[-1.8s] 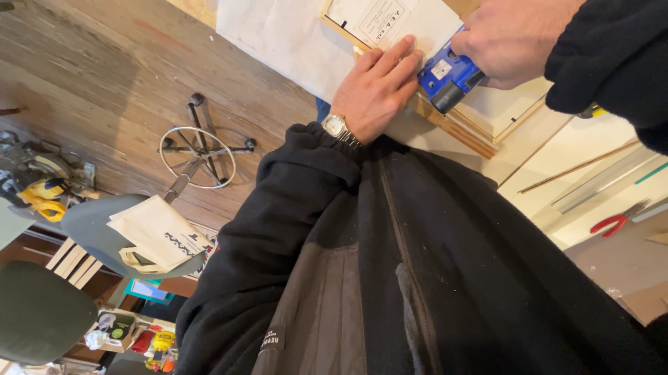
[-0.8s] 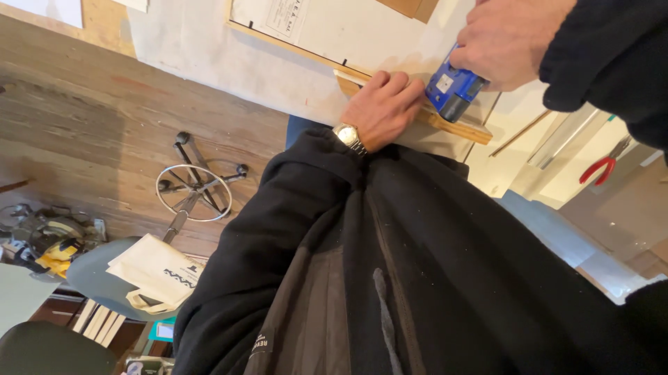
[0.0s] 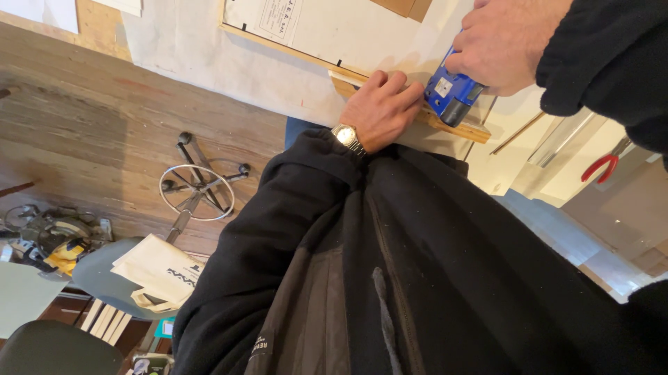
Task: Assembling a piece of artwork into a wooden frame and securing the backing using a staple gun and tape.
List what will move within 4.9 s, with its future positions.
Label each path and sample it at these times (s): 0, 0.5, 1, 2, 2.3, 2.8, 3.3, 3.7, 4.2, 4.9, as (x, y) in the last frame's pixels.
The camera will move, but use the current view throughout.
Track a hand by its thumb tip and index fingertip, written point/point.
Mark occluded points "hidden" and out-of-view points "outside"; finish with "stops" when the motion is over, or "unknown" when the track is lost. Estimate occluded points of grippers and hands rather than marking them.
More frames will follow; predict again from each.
blue staple gun: (455, 87) (452, 78) (661, 62) outside hidden hidden hidden hidden hidden outside
wooden picture frame with portrait: (353, 26) (353, 26) (353, 26) (353, 26) (353, 26) outside outside outside (519, 113) (447, 71)
left hand: (411, 114)/(414, 98) (411, 111)/(413, 98) (407, 119)/(420, 106) outside outside outside outside (339, 84)/(321, 5) outside outside
right hand: (491, 88)/(470, 66) (487, 79)/(478, 60) (633, 77)/(622, 75) outside outside outside outside outside/(661, 89) outside (631, 106)/(583, 65)

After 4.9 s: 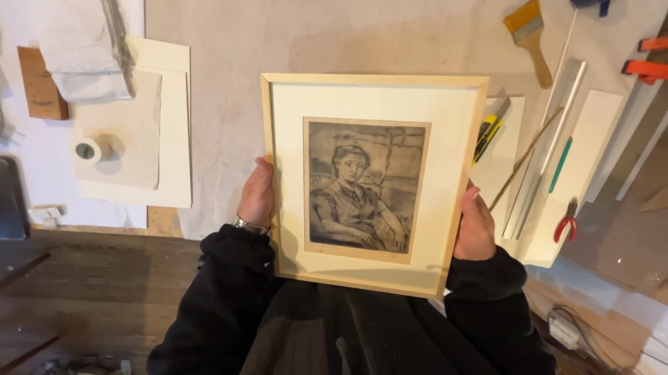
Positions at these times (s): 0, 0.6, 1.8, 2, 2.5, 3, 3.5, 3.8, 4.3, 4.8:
wooden picture frame with portrait: (365, 187) (319, 169) (273, 145) (277, 145) (298, 151) (310, 150) (342, 155) (341, 162) (392, 110) (352, 136)
left hand: (261, 158)/(290, 151) (211, 172)/(241, 158) (151, 156)/(191, 146) (157, 157)/(189, 147) (181, 170)/(217, 163) (198, 171)/(226, 163) (242, 165)/(254, 156) (245, 156)/(260, 154) (230, 114)/(234, 116) (266, 157)/(269, 125)
right hand: (481, 186)/(450, 165) (414, 131)/(389, 129) (357, 99)/(331, 102) (361, 97)/(337, 101) (376, 104)/(355, 109) (390, 110)/(366, 113) (430, 149)/(410, 143) (429, 166)/(411, 157) (510, 172)/(500, 179) (411, 183)/(425, 167)

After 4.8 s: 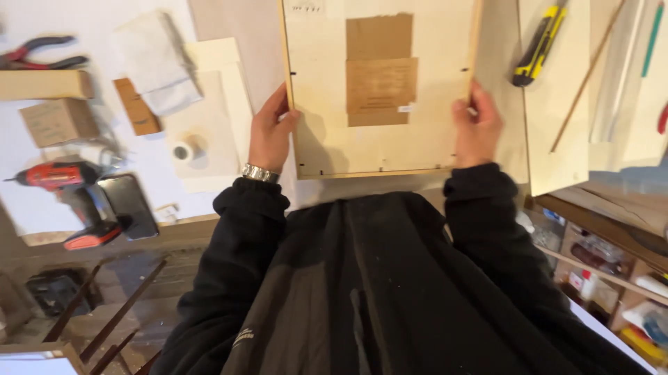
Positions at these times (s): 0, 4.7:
wooden picture frame with portrait: (380, 71) (362, 102)
left hand: (296, 114)/(290, 81) (289, 16)/outside
right hand: (456, 104)/(470, 80) outside

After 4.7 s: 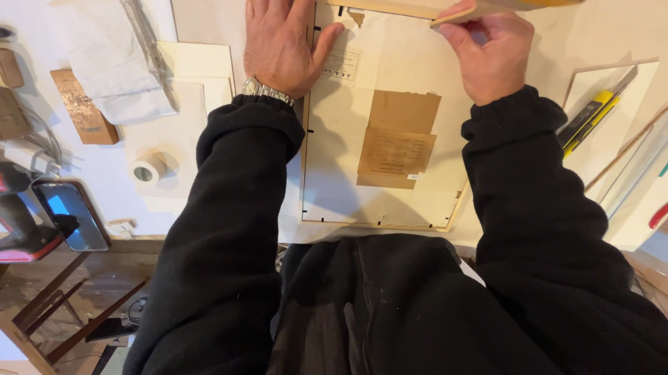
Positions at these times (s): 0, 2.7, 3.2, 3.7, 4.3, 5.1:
flat brush with orange bristles: (501, 6) (458, 11) (482, 36) (597, 191) (497, 272) (477, 299)
right hand: (449, 24)/(450, 18) (447, 12)/(451, 14) (444, 22)/(449, 23) (523, 162)/(533, 161) (438, 235)/(446, 231) (429, 259)/(437, 252)

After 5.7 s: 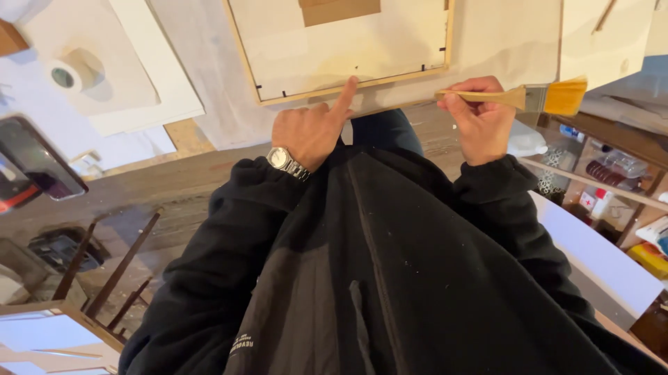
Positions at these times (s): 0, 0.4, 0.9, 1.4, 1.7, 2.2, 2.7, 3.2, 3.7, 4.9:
wooden picture frame with portrait: (342, 26) (342, 26) (342, 26) (342, 26) (342, 26) outside outside outside outside outside
flat brush with orange bristles: (522, 98) (540, 91) (532, 102) (503, 43) (502, 70) (513, 25) stops
left hand: (351, 116)/(352, 76) (404, 95)/(419, 59) (418, 95)/(426, 55) (405, 91)/(400, 55) (221, 34)/(205, 12) (210, 4)/outside outside outside (224, 36)/outside (263, 115)/(237, 81)
right hand: (451, 94)/(461, 89) (466, 85)/(474, 81) (467, 95)/(477, 92) (472, 91)/(485, 81) (496, 7)/outside outside (398, 105)/(395, 107) (427, 5)/(425, 9) (422, 3)/outside (477, 81)/(503, 67)

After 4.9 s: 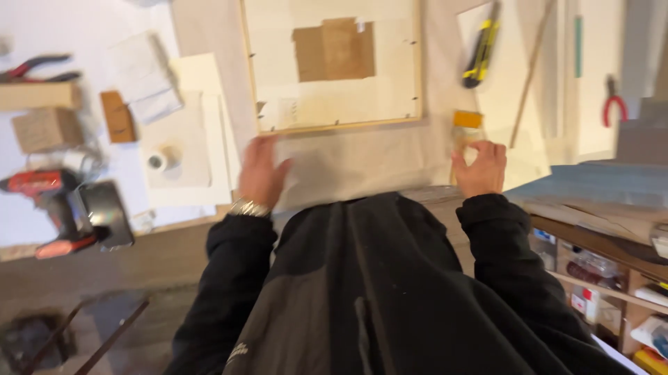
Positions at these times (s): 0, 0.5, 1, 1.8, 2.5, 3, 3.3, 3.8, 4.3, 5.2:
wooden picture frame with portrait: (334, 50) (334, 50) (334, 50) (334, 50) (334, 50) (334, 50) (334, 50) (329, 73) (348, 97) (348, 97)
flat brush with orange bristles: (467, 135) (455, 135) outside outside hidden hidden hidden hidden hidden hidden
brown paper tape roll: outside outside outside outside outside (351, 148) (395, 161) (432, 147) (462, 171) (386, 192)
left hand: (294, 167)/(280, 141) (287, 180)/(262, 143) (287, 172)/(262, 133) (283, 174)/(261, 141) outside (340, 157)/(336, 126) (351, 164)/(345, 130) (242, 149)/(236, 140) (274, 178)/(262, 165) (351, 215)/(354, 198)
right hand: (452, 155)/(469, 146) (443, 156)/(463, 152) outside outside (420, 165)/(428, 155) (372, 161)/(370, 123) (395, 152)/(384, 135) (429, 139)/(422, 124) (449, 168)/(454, 148) (379, 199)/(378, 169)

